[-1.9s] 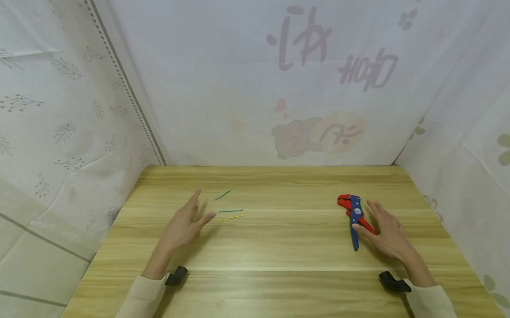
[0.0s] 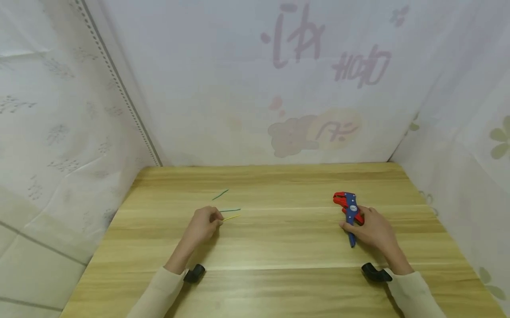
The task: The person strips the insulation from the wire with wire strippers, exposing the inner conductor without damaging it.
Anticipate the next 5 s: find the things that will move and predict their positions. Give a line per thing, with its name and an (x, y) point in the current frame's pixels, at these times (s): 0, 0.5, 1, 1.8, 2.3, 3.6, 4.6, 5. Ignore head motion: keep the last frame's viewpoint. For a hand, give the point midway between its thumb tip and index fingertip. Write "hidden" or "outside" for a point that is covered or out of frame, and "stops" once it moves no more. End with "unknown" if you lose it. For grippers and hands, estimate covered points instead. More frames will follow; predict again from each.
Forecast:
red and blue wire stripper: (352, 211) (352, 212) (349, 213) (341, 211) (334, 209) (318, 202) (307, 197) (305, 196)
short yellow wire: (229, 218) (231, 220) (231, 220) (237, 218) (240, 216) (250, 198) (256, 189) (262, 185)
left hand: (215, 224) (216, 225) (217, 224) (225, 224) (227, 223) (239, 203) (246, 194) (252, 190)
right hand: (346, 217) (346, 220) (344, 222) (327, 220) (320, 217) (303, 210) (293, 204) (290, 204)

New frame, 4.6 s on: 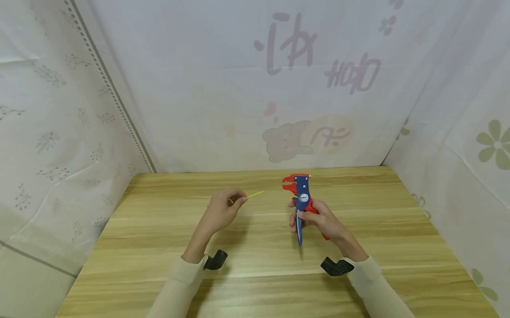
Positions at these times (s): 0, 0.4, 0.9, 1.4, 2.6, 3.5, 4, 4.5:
red and blue wire stripper: (303, 202) (300, 201) (299, 202) (297, 204) (294, 208) (292, 210) stops
short yellow wire: (252, 195) (257, 191) (259, 190) (262, 190) (266, 192) stops
left hand: (241, 200) (247, 196) (249, 196) (250, 196) (252, 197) stops
right hand: (288, 210) (285, 209) (283, 210) (280, 215) (279, 221) (276, 226) stops

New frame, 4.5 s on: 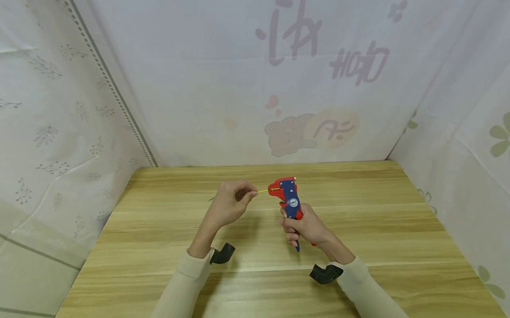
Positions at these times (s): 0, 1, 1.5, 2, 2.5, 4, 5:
red and blue wire stripper: (293, 206) (294, 205) (293, 206) (294, 205) (296, 204) (311, 200) (317, 203)
short yellow wire: (265, 190) (265, 190) (265, 192) (264, 191) (264, 191) (250, 197) (235, 200)
left hand: (252, 195) (252, 194) (252, 195) (251, 196) (252, 197) (241, 202) (227, 205)
right hand: (277, 222) (278, 222) (278, 223) (278, 221) (281, 219) (295, 211) (302, 215)

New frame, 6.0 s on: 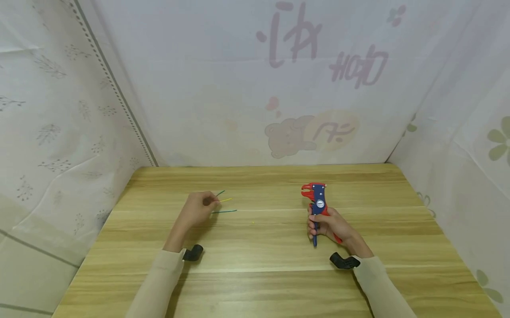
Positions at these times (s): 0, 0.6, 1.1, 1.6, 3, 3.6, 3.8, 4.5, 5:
short green wire: (226, 211) (226, 211) (226, 211) (226, 211) (227, 213) (227, 205) (231, 204) (237, 207) (240, 206)
left hand: (213, 205) (210, 206) (210, 207) (214, 209) (216, 215) (218, 210) (220, 207) (228, 211) (232, 209)

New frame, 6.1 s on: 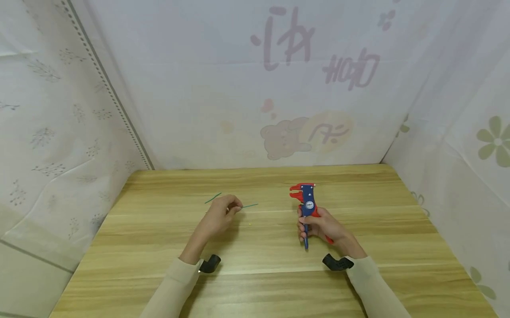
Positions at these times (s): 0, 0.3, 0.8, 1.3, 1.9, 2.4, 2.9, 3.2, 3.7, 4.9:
red and blue wire stripper: (309, 208) (307, 209) (303, 210) (301, 210) (298, 210) (295, 211) (293, 212) stops
short green wire: (247, 206) (249, 205) (252, 203) (255, 201) (260, 198) stops
left hand: (236, 210) (238, 208) (240, 208) (243, 206) (246, 203) stops
right hand: (294, 220) (291, 221) (288, 222) (286, 222) (283, 223) (281, 224) (279, 225) (278, 227) stops

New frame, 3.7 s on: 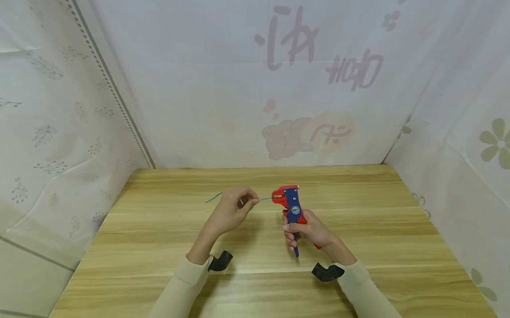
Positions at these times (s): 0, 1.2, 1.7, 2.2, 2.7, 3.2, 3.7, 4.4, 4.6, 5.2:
red and blue wire stripper: (294, 214) (293, 214) (293, 215) (293, 215) (294, 211) (294, 213) (298, 211) (304, 209) (305, 209) (308, 207)
short green wire: (267, 199) (266, 199) (264, 200) (264, 199) (264, 199) (264, 201) (262, 203) (258, 204) (255, 205) (244, 209)
left hand: (252, 204) (251, 203) (251, 203) (251, 203) (250, 205) (251, 206) (250, 208) (246, 210) (243, 211) (232, 215)
right hand: (279, 228) (277, 229) (277, 229) (277, 230) (278, 227) (279, 226) (282, 224) (288, 220) (289, 220) (292, 217)

